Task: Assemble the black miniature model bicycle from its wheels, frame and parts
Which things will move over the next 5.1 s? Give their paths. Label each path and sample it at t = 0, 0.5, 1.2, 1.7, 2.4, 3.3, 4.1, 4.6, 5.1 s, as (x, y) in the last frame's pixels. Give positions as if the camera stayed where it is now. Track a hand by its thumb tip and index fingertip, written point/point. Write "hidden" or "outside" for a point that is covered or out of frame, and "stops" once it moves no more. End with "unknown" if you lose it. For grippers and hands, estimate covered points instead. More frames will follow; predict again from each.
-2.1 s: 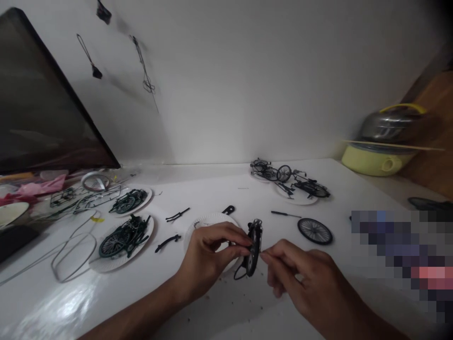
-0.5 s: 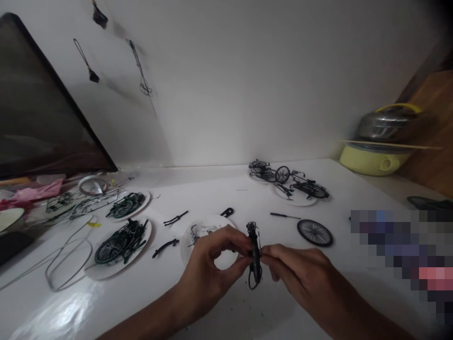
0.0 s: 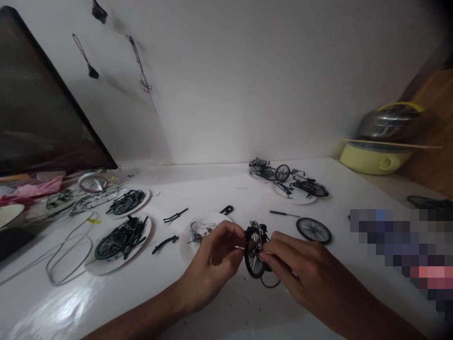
black miniature bicycle frame with wheel: (258, 253) (258, 258) (261, 255) (262, 252) (265, 253) (270, 258) (265, 239) (266, 239) (264, 251)
thin silver axle pin: (241, 247) hidden hidden hidden (261, 278) (261, 279) (251, 247) (250, 258) (250, 270)
left hand: (248, 250)/(246, 242) (263, 259)/(245, 240) (255, 253)/(243, 237) (251, 253)/(245, 250) (248, 258)/(249, 250) (268, 305)/(261, 251) (247, 253)/(252, 247) (249, 259)/(258, 253) (244, 246)/(240, 241)
right hand: (265, 255)/(265, 267) (276, 255)/(267, 265) (257, 251)/(256, 245) (254, 253)/(256, 254) (260, 262)/(259, 255) (265, 264)/(259, 255) (260, 239)/(260, 248) (261, 239)/(267, 253) (258, 257)/(259, 261)

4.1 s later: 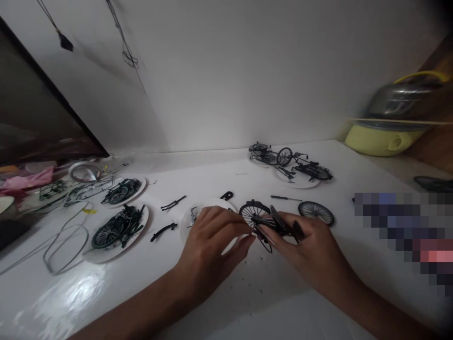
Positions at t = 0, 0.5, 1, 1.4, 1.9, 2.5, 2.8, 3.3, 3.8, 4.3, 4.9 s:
black miniature bicycle frame with wheel: (268, 224) (269, 223) (268, 236) (269, 238) (269, 236) (263, 229) (249, 224) (258, 229) (259, 235) stops
thin silver axle pin: (253, 232) (253, 243) (253, 255) (256, 259) (256, 254) hidden hidden hidden (264, 222) (263, 223) (265, 226)
left hand: (250, 238)/(255, 233) (251, 244)/(261, 239) (247, 232)/(242, 227) (247, 236)/(243, 230) (260, 274)/(252, 218) (260, 247)/(250, 216) (264, 244)/(252, 223) (268, 249)/(261, 222) (263, 252)/(254, 219) (260, 254)/(251, 226) (262, 256)/(251, 229)
right hand: (263, 224)/(263, 233) (264, 224)/(270, 238) (261, 243)/(262, 246) (264, 245)/(265, 250) (265, 240)/(271, 247) (263, 235)/(265, 205) (263, 238)/(254, 237) (273, 223)/(264, 220) (272, 220)/(271, 217) (272, 223)/(272, 221) (271, 224)/(273, 223)

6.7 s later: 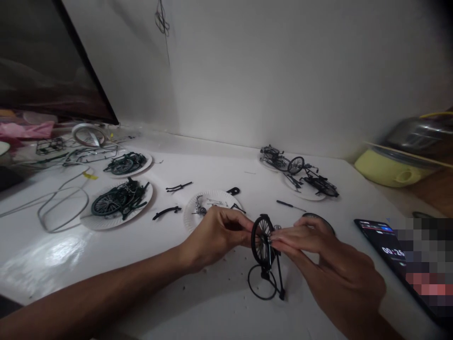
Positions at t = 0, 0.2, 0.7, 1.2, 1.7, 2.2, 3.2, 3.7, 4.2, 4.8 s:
black miniature bicycle frame with wheel: (267, 253) (267, 252) (268, 250) (265, 241) (273, 237) (285, 231) (284, 237) (283, 232) (280, 234) (279, 234)
thin silver axle pin: hidden hidden hidden hidden hidden (266, 240) (268, 248) (270, 247) (267, 249) (270, 244)
left hand: (268, 243)/(265, 235) (267, 239)/(265, 234) (264, 224)/(269, 231) (264, 228)/(257, 227) (263, 228)/(262, 224) (258, 240)/(253, 212) (249, 225)/(261, 226) (268, 283)/(274, 216) (271, 270)/(270, 226) (274, 252)/(272, 226)
right hand: (278, 241)/(278, 241) (280, 238)/(282, 242) (281, 230)/(285, 233) (274, 231)/(287, 205) (267, 236)/(271, 243) (282, 234)/(288, 236) (282, 242)/(281, 231) (278, 238)/(283, 233) (274, 241)/(278, 234) (277, 232)/(274, 237)

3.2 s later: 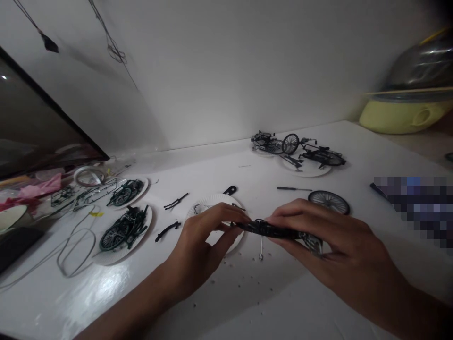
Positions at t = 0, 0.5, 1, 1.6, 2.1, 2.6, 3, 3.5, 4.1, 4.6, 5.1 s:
black miniature bicycle frame with wheel: (277, 231) (275, 226) (273, 229) (272, 229) (270, 231) (270, 232) (270, 231) (278, 214) (270, 218) (272, 228) (285, 265)
left hand: (239, 228)/(250, 226) (268, 288)/(260, 212) (270, 272)/(260, 223) (268, 252)/(262, 222) (252, 230)/(249, 227) (254, 231)/(250, 225) (266, 253)/(251, 211) (252, 236)/(253, 220) (260, 232)/(256, 215) (250, 227)/(256, 217) (265, 257)/(271, 255)
right hand: (278, 238)/(270, 227) (273, 234)/(274, 228) (269, 238)/(270, 229) (269, 228)/(271, 233) (267, 233)/(268, 237) (266, 232)/(273, 240) (267, 229)/(270, 235) (279, 207)/(274, 207) (265, 220)/(276, 231) (266, 218)/(271, 224) (266, 243)/(272, 247)

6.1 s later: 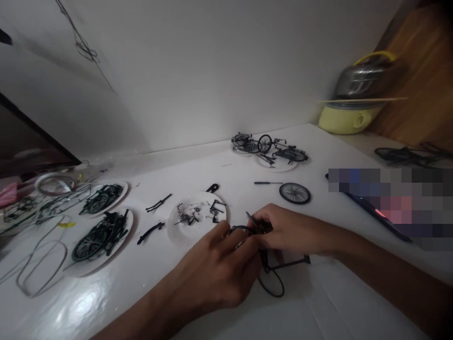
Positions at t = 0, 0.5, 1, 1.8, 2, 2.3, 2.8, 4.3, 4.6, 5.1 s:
black miniature bicycle frame with wheel: (265, 252) (265, 255) (266, 243) (254, 202) (258, 192) (256, 200) (254, 200) stops
left hand: (253, 257)/(249, 265) (253, 258)/(251, 263) (238, 251)/(247, 251) (240, 230)/(237, 206) (230, 217)/(230, 207) (247, 224)/(243, 215) (224, 218)/(231, 215) (228, 212)/(228, 223) (225, 204)/(225, 229) (229, 211)/(227, 224)
right hand: (249, 244)/(255, 243) (250, 245)/(255, 245) (250, 236)/(253, 233) (259, 203)/(251, 200) (260, 193)/(269, 199) (258, 200)/(263, 205) (253, 197)/(253, 199) (253, 208)/(246, 206) (255, 210)/(243, 202) (253, 207)/(249, 206)

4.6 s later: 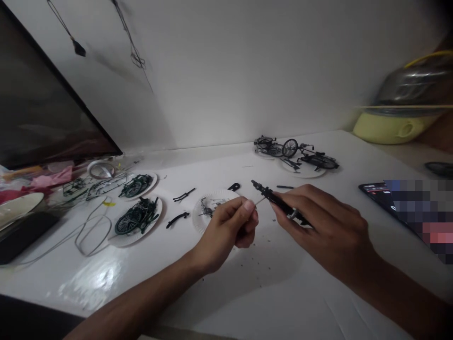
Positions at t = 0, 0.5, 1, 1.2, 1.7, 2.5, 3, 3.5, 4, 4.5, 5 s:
black miniature bicycle frame with wheel: (280, 202) (282, 202) (280, 205) (280, 204) (293, 190) (291, 198) (273, 210) (272, 222) (275, 218) stops
thin silver axle pin: (259, 202) (259, 201) (259, 204) (262, 206) (270, 230) (266, 234) (262, 238) (262, 238) (262, 238) hidden hidden
left hand: (255, 200)/(253, 223) (258, 207)/(254, 220) (257, 211)/(248, 226) (260, 211)/(255, 237) (268, 236)/(260, 244) (275, 229)/(274, 222) (264, 219)/(262, 219) (254, 209)/(253, 208) (265, 224)/(265, 221) (269, 241)/(271, 236) (270, 241)/(274, 237)
right hand: (283, 209)/(273, 200) (281, 206)/(279, 205) (280, 208)/(278, 207) (278, 209)/(280, 208) (293, 195)/(301, 199) (291, 186)/(287, 188) (271, 205)/(275, 212) (267, 213)/(274, 223) (271, 206)/(268, 209) stops

